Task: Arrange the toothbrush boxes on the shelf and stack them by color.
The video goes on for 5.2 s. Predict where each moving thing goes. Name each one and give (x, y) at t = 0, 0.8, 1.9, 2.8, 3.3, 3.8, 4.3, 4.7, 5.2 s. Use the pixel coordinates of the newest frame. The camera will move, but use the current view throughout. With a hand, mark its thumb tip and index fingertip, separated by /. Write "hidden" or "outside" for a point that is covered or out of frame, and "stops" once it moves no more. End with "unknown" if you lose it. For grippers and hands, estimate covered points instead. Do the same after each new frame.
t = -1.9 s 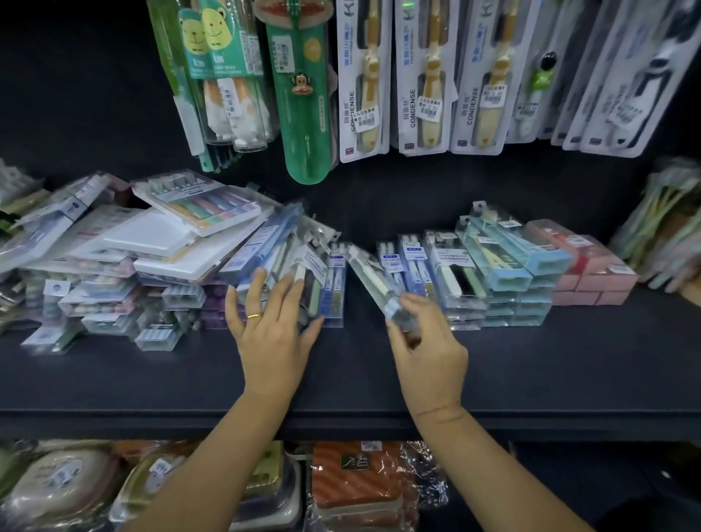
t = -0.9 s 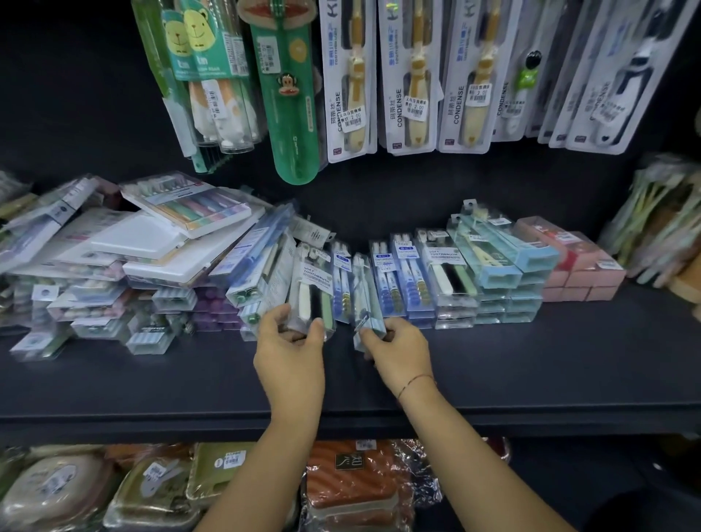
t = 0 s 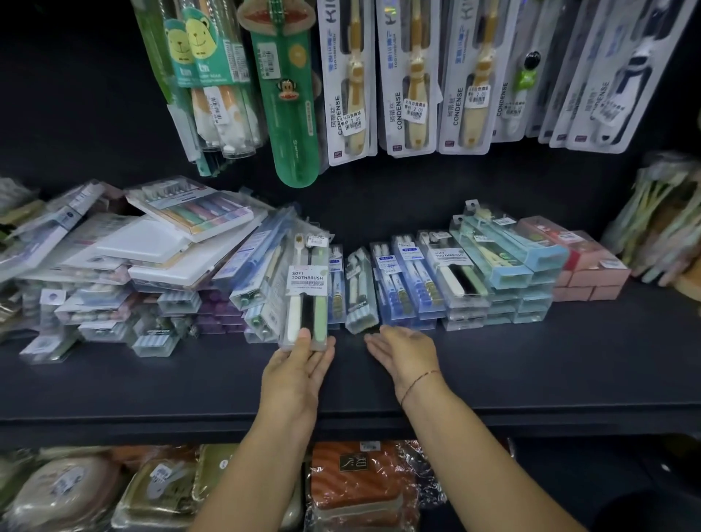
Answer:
wide clear box of white, black and green toothbrushes: (307, 291) (440, 263) (454, 257) stops
blue two-toothbrush box: (335, 285) (335, 285) (343, 303) (390, 272) stops
blue two-toothbrush box: hidden hidden (330, 284) (330, 284) (338, 313) (338, 331) (418, 276) (414, 258) (414, 258)
gray-green two-toothbrush box: (269, 294) (269, 294) (269, 294) (269, 294) (269, 294) (269, 294) (273, 285) (316, 309) (335, 322)
gray-green two-toothbrush box: (260, 274) (260, 274) (260, 274) (260, 274) (260, 274) (260, 274) (260, 274) (260, 274) (308, 286)
left hand: (307, 329)/(316, 332) (362, 315)/(352, 289) (347, 337)/(326, 325) (387, 308)/(377, 292) (362, 355)/(347, 351) (334, 360)/(331, 339) (276, 305)/(244, 317) (318, 338)/(299, 327) (300, 312)/(297, 333)
right hand: (377, 327)/(379, 325) (462, 280)/(461, 281) (336, 323)/(326, 341) (418, 312)/(408, 309) (379, 334)/(374, 339) (343, 350)/(356, 351) (428, 291)/(434, 298) (333, 318)/(325, 326) (324, 345)/(331, 335)

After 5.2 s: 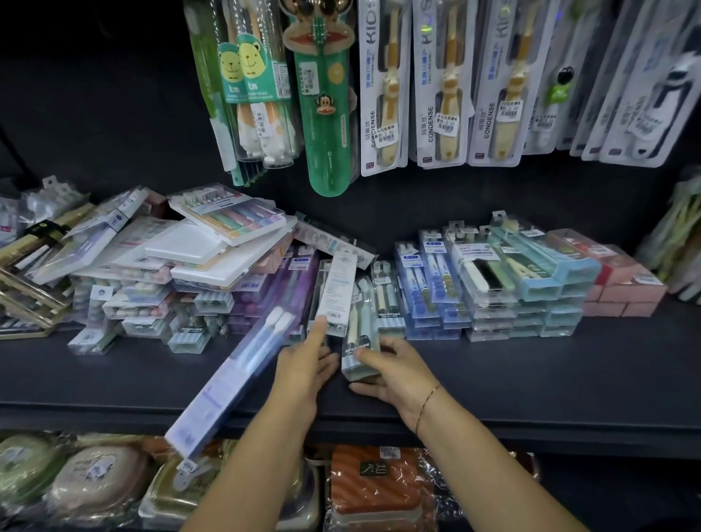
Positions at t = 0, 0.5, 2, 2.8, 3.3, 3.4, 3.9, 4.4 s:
gray-green two-toothbrush box: (360, 327) (389, 301) (386, 298) hidden hidden hidden hidden hidden
gray-green two-toothbrush box: (337, 291) (347, 295) (358, 312) (389, 284) (391, 278) stops
blue two-toothbrush box: (230, 382) (230, 382) (216, 411) (336, 343) (361, 323) (357, 327) (360, 323) (427, 282)
left hand: (327, 316)/(322, 336) (330, 302)/(339, 337) (218, 392)/(230, 387) (329, 321)/(333, 330) (338, 299)/(361, 305) (336, 294)/(364, 305) (359, 298)/(373, 297) (364, 291)/(368, 280)
right hand: (349, 350)/(356, 340) (390, 326)/(383, 335) (365, 332)/(369, 346) (401, 306)/(392, 321) (387, 345)/(357, 363) (376, 353)/(371, 354) (387, 378)/(370, 371) (440, 318)/(422, 332)

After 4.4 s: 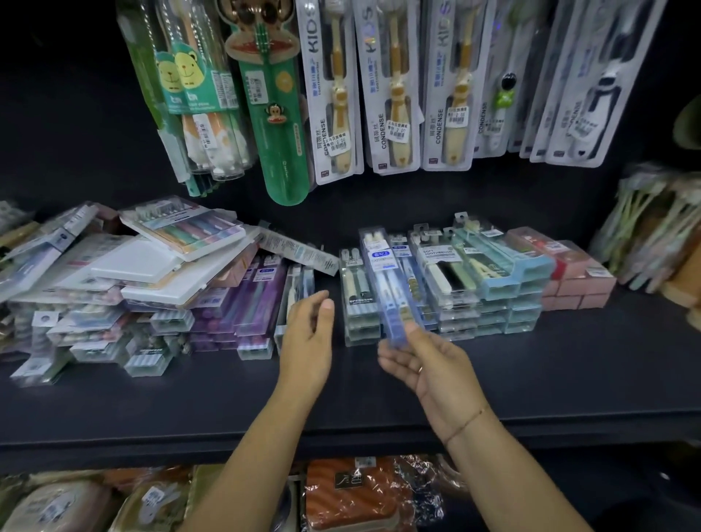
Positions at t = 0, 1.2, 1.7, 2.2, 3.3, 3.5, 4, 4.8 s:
teal toothbrush box: (297, 251) (309, 257) (309, 258) (299, 257) (325, 326) (331, 320) (443, 265) (480, 250)
left hand: (327, 300)/(332, 288) (310, 248)/(296, 234) (310, 246)/(295, 226) (278, 240)/(280, 229) (297, 351)/(300, 328) (263, 326)/(281, 321) (362, 290)/(367, 279) (494, 276)/(477, 240)
right hand: (403, 323)/(386, 338) (402, 306)/(371, 326) (402, 310)/(374, 325) (400, 310)/(374, 327) (324, 347)/(309, 352) (335, 345)/(323, 344) (454, 300)/(447, 283) (511, 283)/(517, 244)

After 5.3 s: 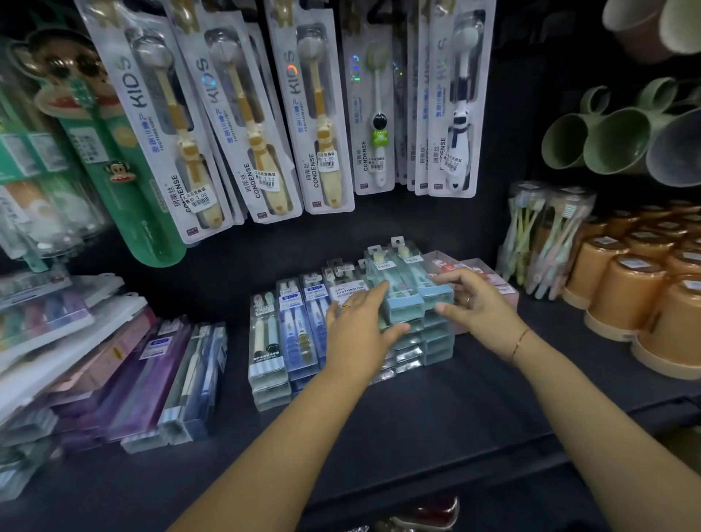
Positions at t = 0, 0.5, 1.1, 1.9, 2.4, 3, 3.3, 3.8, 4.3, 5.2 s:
blue two-toothbrush box: (209, 377) (209, 377) (199, 371) (225, 381) (223, 419) (313, 317) (287, 321) (294, 321) stops
purple two-toothbrush box: (148, 380) (148, 380) (148, 380) (148, 380) (148, 380) (148, 380) (148, 380) (202, 390) (183, 392) (183, 392)
gray-green two-toothbrush box: (185, 382) (185, 382) (185, 382) (185, 382) (185, 382) (185, 382) (185, 382) (185, 382) (185, 382) (192, 402)
left hand: (409, 319)/(386, 274) (398, 324)/(366, 273) (169, 438)/(173, 408) (171, 439)/(168, 407) (145, 426)/(135, 398) (157, 437)/(132, 405) (159, 440)/(134, 413) (163, 441)/(161, 404) (156, 437)/(163, 413) (131, 436)/(153, 416)
right hand: (432, 307)/(429, 284) (431, 309)/(434, 270) (171, 440)/(179, 379) (250, 468)/(227, 432) (198, 467)/(240, 407) (314, 340)/(328, 321) (269, 351)/(285, 330) (213, 413)/(205, 422) (160, 418)/(193, 385) (197, 451)/(197, 426)

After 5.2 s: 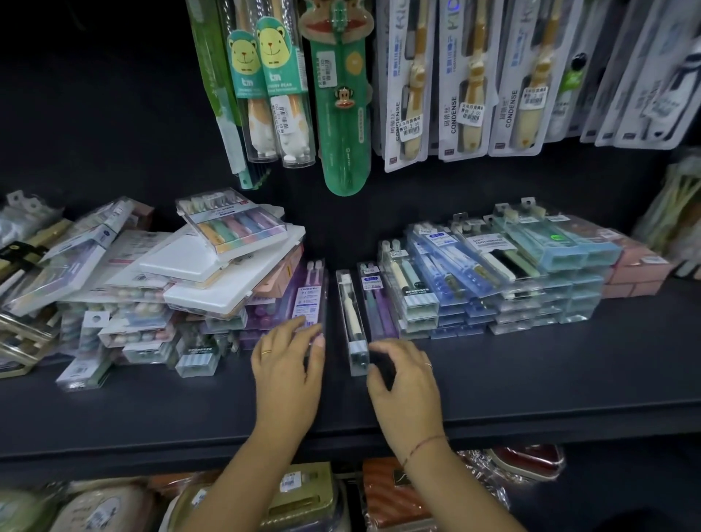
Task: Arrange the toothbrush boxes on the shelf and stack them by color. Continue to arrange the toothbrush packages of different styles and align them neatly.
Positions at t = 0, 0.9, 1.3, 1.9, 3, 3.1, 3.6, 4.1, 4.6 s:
gray-green two-toothbrush box: (352, 321) (365, 355) (374, 358) (408, 272) (408, 266) stops
purple two-toothbrush box: (309, 298) (309, 298) (309, 298) (309, 298) (360, 306) (372, 307) (376, 292) stops
gray-green two-toothbrush box: hidden hidden hidden hidden (311, 309) (311, 309) (311, 309) (323, 325) (375, 280)
left hand: (318, 337)/(319, 328) (321, 340)/(316, 318) (321, 336)/(315, 319) (324, 336)/(316, 318) (331, 345)/(323, 322) (334, 341)/(323, 324) (303, 335)/(305, 336) (301, 343)/(322, 347) (332, 312)/(342, 296)
right hand: (368, 359)/(365, 340) (363, 417)/(376, 382) (379, 397)/(391, 366) (399, 314)/(410, 288) (359, 334)/(353, 343) (371, 333)/(366, 343) (341, 336)/(334, 341) (322, 344)/(331, 327) (405, 324)/(407, 302)

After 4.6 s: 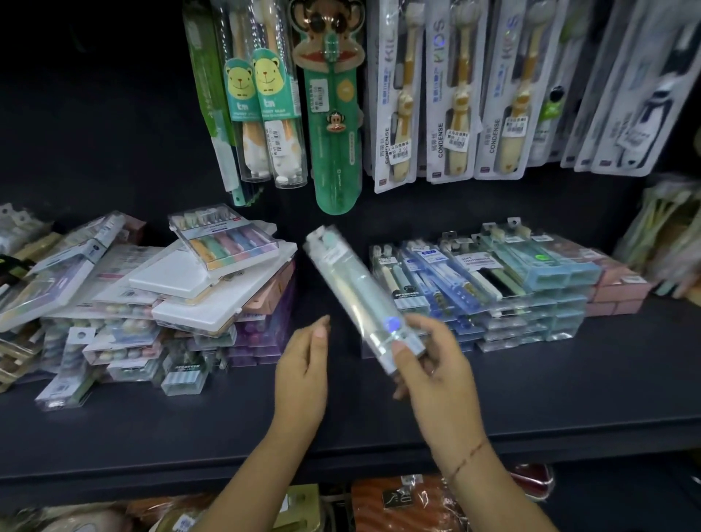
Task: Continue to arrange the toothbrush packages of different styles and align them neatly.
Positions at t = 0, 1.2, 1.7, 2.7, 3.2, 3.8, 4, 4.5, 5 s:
gray-green two-toothbrush box: (364, 298) (405, 276) stops
multicolor five-toothbrush pack: (223, 239) (222, 239) (242, 240) outside outside outside outside outside outside
flat white toothbrush pack: (172, 272) (176, 270) (183, 266) outside outside outside hidden hidden hidden
large flat white toothbrush pack: (225, 294) (225, 294) (225, 294) (225, 294) (225, 294) (225, 294) (225, 294) (225, 294) (306, 257)
white toothbrush pack with pink stripe: (118, 275) (118, 275) (118, 275) (118, 275) (118, 275) (118, 275) (118, 275) (118, 275) (179, 266)
left hand: (322, 329)/(332, 313) (200, 266)/(171, 255) (219, 281)/(168, 251) outside outside outside outside (34, 287)/(48, 250) (196, 297)/(162, 265)
right hand: (393, 341)/(395, 320) (270, 242)/(269, 272) (260, 247)/(258, 261) outside outside outside outside (177, 288)/(154, 286) (276, 302)/(310, 277)

